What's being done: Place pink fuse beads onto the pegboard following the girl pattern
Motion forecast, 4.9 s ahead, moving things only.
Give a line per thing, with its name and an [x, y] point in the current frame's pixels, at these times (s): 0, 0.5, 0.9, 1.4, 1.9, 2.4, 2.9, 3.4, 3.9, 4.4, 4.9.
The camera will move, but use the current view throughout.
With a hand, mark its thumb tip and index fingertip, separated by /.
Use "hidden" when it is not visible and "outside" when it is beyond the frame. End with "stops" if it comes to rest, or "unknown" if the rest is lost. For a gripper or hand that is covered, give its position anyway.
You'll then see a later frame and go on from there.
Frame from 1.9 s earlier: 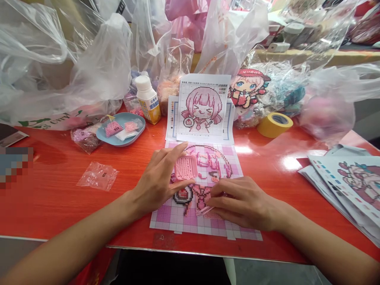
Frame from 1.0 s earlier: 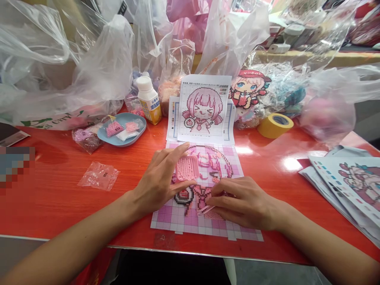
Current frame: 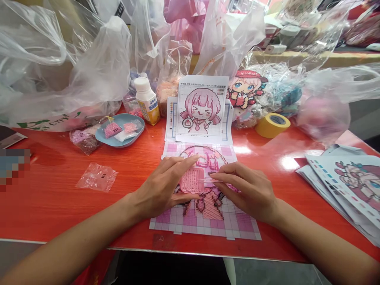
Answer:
small pink bead tray: [192, 180] [186, 170] [186, 169] [186, 169] [187, 170] [190, 176] [194, 184] [195, 187] [187, 172] stops
pink tweezers: [210, 180] [207, 198] [207, 209] [206, 211] [206, 210] [210, 185] [212, 178] [211, 176] [211, 190] [207, 205] [207, 205]
left hand: [199, 197]/[200, 157] [194, 183]/[189, 145] [194, 182]/[188, 145] [193, 182]/[187, 145] [194, 184]/[188, 146] [196, 191]/[193, 153] [199, 202]/[203, 160] [201, 206]/[205, 164] [195, 186]/[190, 148] stops
right hand: [219, 181]/[214, 177] [219, 196]/[213, 193] [214, 209]/[209, 206] [213, 209]/[209, 206] [214, 210]/[207, 206] [220, 185]/[215, 181] [220, 179]/[215, 176] [221, 176]/[215, 173] [220, 189]/[216, 186] [214, 203]/[212, 201] [214, 204]/[211, 200]

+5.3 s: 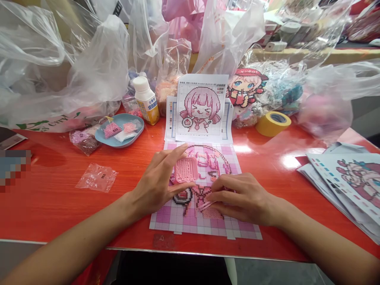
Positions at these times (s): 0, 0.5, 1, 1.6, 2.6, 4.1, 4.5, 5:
small pink bead tray: [186, 169] [187, 170] [187, 171] [194, 185] [187, 172] [188, 173] [188, 174] [191, 180]
pink tweezers: [207, 205] [206, 205] [207, 199] [211, 175] [209, 192] [207, 206] [208, 195] [211, 182]
left hand: [194, 184]/[188, 146] [195, 185]/[189, 146] [195, 186]/[188, 147] [199, 201]/[202, 162] [194, 186]/[190, 149] [194, 187]/[191, 149] [195, 188]/[192, 150] [196, 196]/[197, 156]
right hand: [213, 203]/[211, 200] [213, 204]/[210, 200] [215, 198]/[211, 195] [221, 176]/[213, 172] [217, 192]/[215, 189] [211, 206]/[209, 202] [215, 194]/[213, 190] [216, 183]/[213, 179]

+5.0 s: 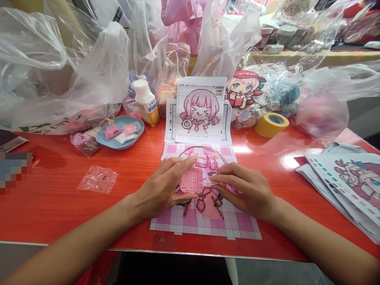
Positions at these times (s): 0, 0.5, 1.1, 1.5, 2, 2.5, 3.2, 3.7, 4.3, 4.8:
small pink bead tray: [191, 180] [191, 181] [186, 172] [186, 172] [186, 172] [187, 173] [191, 178] [188, 175] stops
pink tweezers: [210, 183] [210, 182] [207, 206] [207, 207] [207, 207] [207, 204] [209, 181] [209, 192] [208, 208] [208, 208]
left hand: [196, 196]/[197, 157] [197, 196]/[197, 158] [193, 185]/[189, 149] [193, 186]/[190, 149] [193, 186]/[189, 149] [194, 187]/[191, 149] [196, 193]/[195, 156] [194, 189]/[191, 152] stops
right hand: [216, 183]/[213, 180] [218, 183]/[214, 180] [215, 205]/[210, 202] [214, 206]/[209, 203] [213, 206]/[209, 203] [215, 203]/[210, 199] [216, 183]/[210, 179] [219, 191]/[214, 188] [213, 208]/[210, 205] [212, 208]/[209, 204]

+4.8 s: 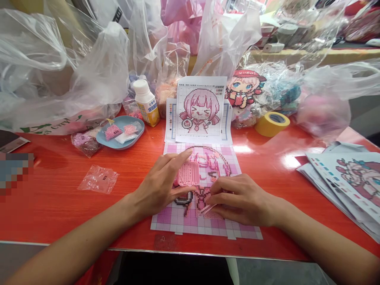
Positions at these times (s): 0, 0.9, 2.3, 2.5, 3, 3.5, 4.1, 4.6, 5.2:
small pink bead tray: [188, 174] [188, 175] [189, 175] [186, 170] [186, 172] [187, 172] [190, 178] [193, 183] [188, 173]
pink tweezers: [208, 207] [207, 203] [210, 188] [208, 207] [208, 209] [208, 209] [212, 178] [211, 175] [210, 188]
left hand: [194, 189]/[190, 150] [194, 189]/[192, 151] [196, 190]/[193, 152] [193, 183]/[187, 146] [193, 185]/[188, 147] [193, 185]/[188, 148] [197, 193]/[196, 155] [198, 198]/[200, 161] [196, 188]/[192, 151]
right hand: [213, 208]/[209, 204] [215, 202]/[210, 197] [221, 187]/[214, 184] [216, 205]/[212, 203] [213, 211]/[210, 207] [213, 211]/[209, 206] [221, 179]/[214, 175] [220, 178]/[212, 173] [220, 188]/[215, 185]

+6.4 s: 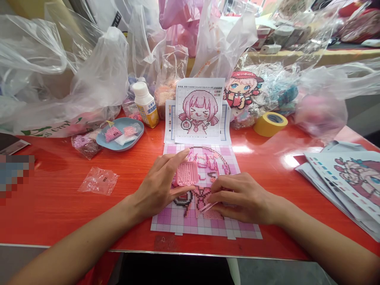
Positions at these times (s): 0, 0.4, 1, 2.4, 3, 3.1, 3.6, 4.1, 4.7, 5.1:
pink tweezers: [208, 206] [208, 206] [209, 184] [209, 184] [209, 203] [209, 205] [209, 207] [208, 208] [208, 208] [209, 200]
left hand: [193, 187]/[188, 150] [194, 188]/[189, 151] [195, 191]/[192, 153] [196, 193]/[196, 157] [193, 186]/[190, 150] stops
right hand: [213, 206]/[210, 203] [214, 206]/[210, 203] [219, 184]/[214, 180] [220, 185]/[214, 181] [216, 202]/[213, 200] [216, 203]/[212, 201] [215, 206]/[211, 204] [214, 207]/[210, 203] [213, 207]/[210, 203] [215, 200]/[212, 196]

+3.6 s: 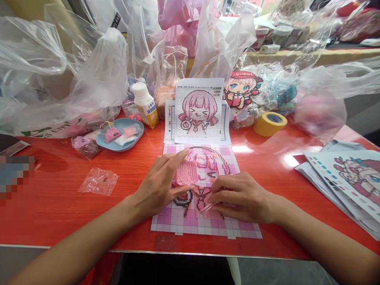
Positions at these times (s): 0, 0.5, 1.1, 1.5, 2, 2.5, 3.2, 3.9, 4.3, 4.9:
small pink bead tray: [186, 173] [186, 173] [187, 173] [187, 175] [189, 176] [190, 180] [191, 181] [192, 182] [190, 179] [188, 176]
pink tweezers: [209, 207] [208, 207] [208, 207] [209, 199] [208, 186] [208, 180] [209, 181] [208, 182] [211, 182] [210, 199]
left hand: [194, 186]/[190, 150] [193, 186]/[189, 151] [194, 187]/[189, 151] [194, 189]/[190, 152] [195, 191]/[192, 154] [196, 195]/[195, 158] [197, 195]/[197, 158] [198, 196]/[198, 159] [197, 194]/[194, 156] [194, 190]/[191, 153]
right hand: [214, 206]/[211, 203] [213, 206]/[210, 203] [213, 206]/[210, 203] [215, 200]/[212, 196] [218, 185]/[212, 181] [218, 182]/[209, 178] [219, 182]/[211, 179] [218, 183]/[208, 179] [221, 182]/[214, 180] [217, 198]/[214, 197]

